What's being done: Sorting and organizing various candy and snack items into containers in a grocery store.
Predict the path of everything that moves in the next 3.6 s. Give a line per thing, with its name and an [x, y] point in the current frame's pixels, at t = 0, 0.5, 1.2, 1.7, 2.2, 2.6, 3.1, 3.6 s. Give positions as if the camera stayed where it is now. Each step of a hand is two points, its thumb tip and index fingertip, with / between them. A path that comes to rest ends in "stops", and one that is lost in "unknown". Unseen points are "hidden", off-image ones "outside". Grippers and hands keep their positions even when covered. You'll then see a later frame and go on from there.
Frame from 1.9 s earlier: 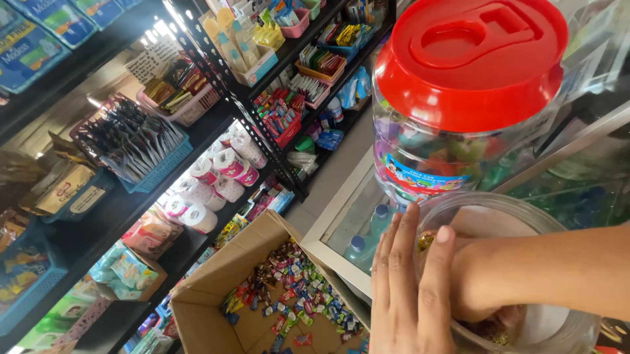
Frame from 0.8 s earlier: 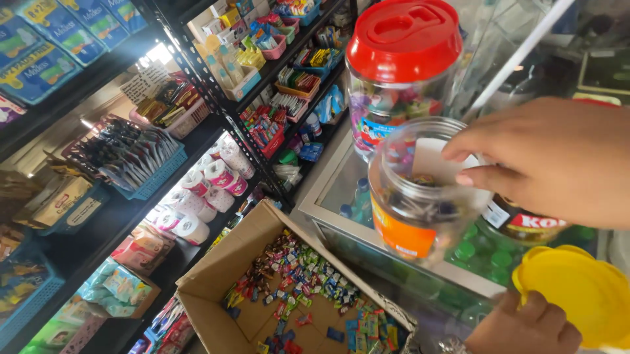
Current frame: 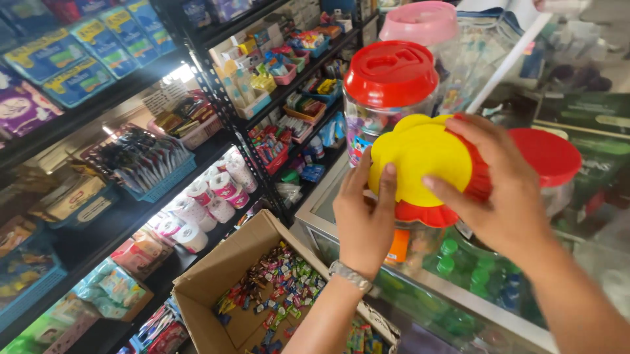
yellow and red flower-shaped lid: [429, 169] [398, 141] [402, 134] [401, 146] [406, 142] [412, 140] stops
clear jar with orange label: [413, 231] [400, 195] [402, 177] [400, 193] [403, 202] [397, 204] [392, 193] [392, 213]
left hand: [385, 172]/[371, 153] [425, 192]/[350, 132] [398, 175]/[351, 133] [360, 163]/[333, 147] [342, 178]/[330, 154] [351, 184]/[334, 159] [360, 186]/[319, 150] [374, 211]/[323, 160]
right hand: [424, 194]/[446, 127] [449, 120]/[429, 112] [444, 132]/[440, 132] [478, 161]/[480, 137] [455, 188]/[503, 159] [473, 177]/[495, 138] [515, 199]/[522, 163] [562, 223]/[597, 195]

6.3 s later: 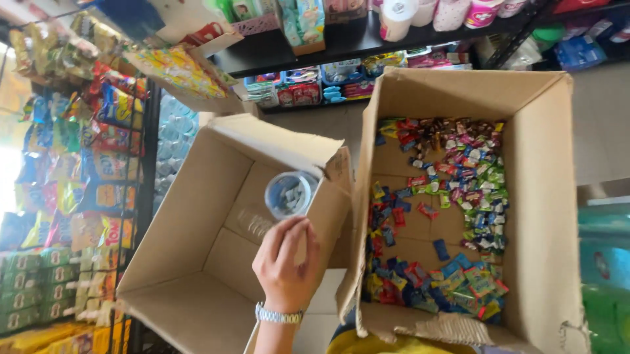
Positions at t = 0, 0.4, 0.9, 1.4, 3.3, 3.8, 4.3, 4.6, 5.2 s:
lidless clear Kopiko jar: hidden hidden hidden hidden hidden hidden [468, 304] [471, 303] [448, 241]
left hand: [310, 229]/[307, 222] [430, 233]/[420, 210] [446, 230]/[439, 210] outside/[607, 340] unknown

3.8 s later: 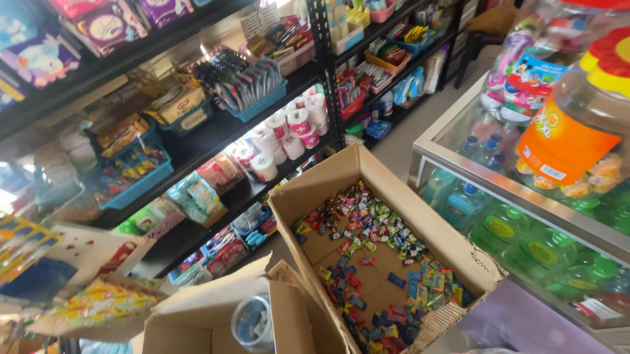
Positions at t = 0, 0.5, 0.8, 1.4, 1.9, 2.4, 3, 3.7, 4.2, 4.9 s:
lidless clear Kopiko jar: hidden [393, 286] [409, 291] [376, 265] [372, 265] [379, 257] stops
handful of brown wrapped candies: [329, 198] [329, 198] [329, 198] [329, 198] [329, 198] [329, 198] [333, 204] [332, 209] [335, 202] [345, 188]

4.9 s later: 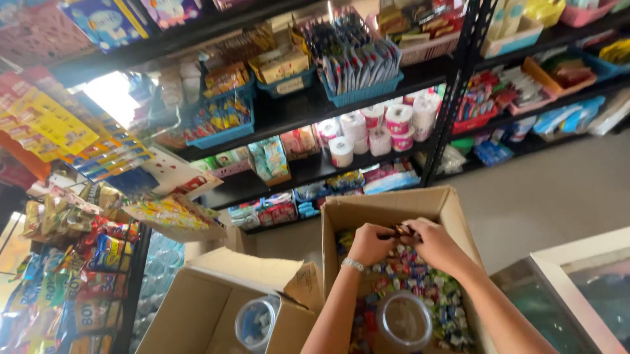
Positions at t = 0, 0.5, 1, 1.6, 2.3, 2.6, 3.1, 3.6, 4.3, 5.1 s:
handful of brown wrapped candies: [404, 232] [448, 303] [456, 318] [442, 324] [434, 321] [429, 320] [429, 317] [431, 318] [428, 325] [418, 323]
left hand: [393, 239]/[392, 230] [401, 315]/[406, 306] [398, 322]/[406, 293] [394, 327]/[428, 294] [398, 305]/[401, 273] [423, 325]/[415, 310] [418, 317]/[411, 312] [423, 331]/[411, 318] [413, 321]/[408, 316] [408, 316]/[400, 310]
right hand: [405, 240]/[405, 227] [442, 313]/[440, 306] [446, 323]/[448, 317] [437, 330]/[441, 312] [432, 328]/[432, 313] [428, 322]/[425, 326] [425, 322]/[424, 327] [428, 314]/[417, 312] [426, 327]/[422, 332] [416, 320]/[410, 325]

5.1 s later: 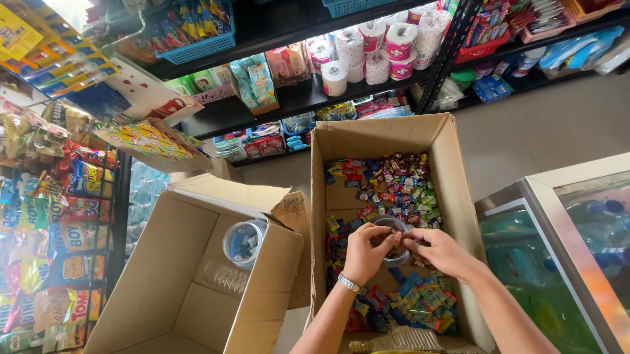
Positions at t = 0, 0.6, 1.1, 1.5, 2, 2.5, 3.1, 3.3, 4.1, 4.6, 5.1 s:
handful of brown wrapped candies: [411, 242] [412, 237] [416, 226] hidden hidden hidden hidden hidden hidden hidden hidden
handful of brown and gold wrapped candies: hidden hidden hidden [405, 163] [405, 163] [406, 168] [392, 173] [401, 166] [432, 189] [436, 210] [431, 217]
small handful of brown candies: hidden hidden hidden hidden hidden [370, 166] [369, 172] [374, 180] [388, 187] [384, 226] [387, 229]
left hand: [399, 238]/[392, 233] [416, 243]/[407, 227] [407, 236]/[398, 231] [381, 230]/[378, 228] [376, 181]/[376, 178] [378, 177]/[378, 165] [378, 178]/[377, 174] [379, 186]/[379, 181] [381, 177]/[387, 174] [383, 223]/[392, 216] [395, 230]/[377, 237]
right hand: [406, 242]/[399, 247] [416, 227]/[403, 223] [428, 220]/[416, 208] [422, 228]/[420, 226] [410, 174]/[417, 165] [386, 170]/[397, 154] [387, 175]/[389, 163] [396, 164]/[403, 158] [438, 174]/[428, 175] [442, 195]/[433, 196] [435, 202]/[429, 204]

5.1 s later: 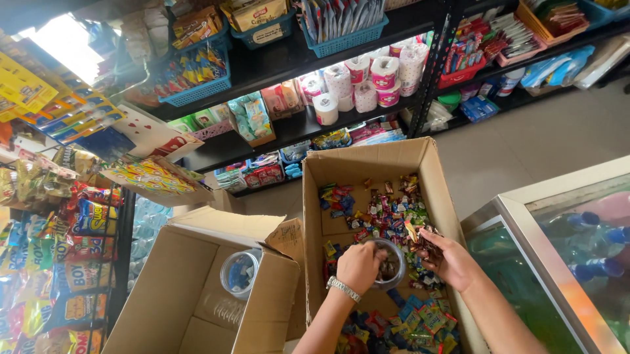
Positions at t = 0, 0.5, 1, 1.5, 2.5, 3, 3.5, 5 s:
handful of brown and gold wrapped candies: [423, 244] [424, 251] [423, 251] [417, 249] [415, 254] [420, 266] [411, 268] [400, 260]
left hand: [388, 260]/[371, 268] [384, 245]/[379, 219] [386, 219]/[395, 222] [405, 249]/[396, 249] [386, 258]/[375, 259] [386, 253]/[377, 249] [402, 261]/[402, 249] [397, 260]/[389, 250]
right hand: [424, 230]/[419, 233] [425, 239]/[417, 240] [423, 238]/[415, 236] [421, 235]/[412, 231] [413, 237]/[401, 238] [409, 243]/[404, 256] [406, 242]/[406, 269] [403, 230]/[398, 273]

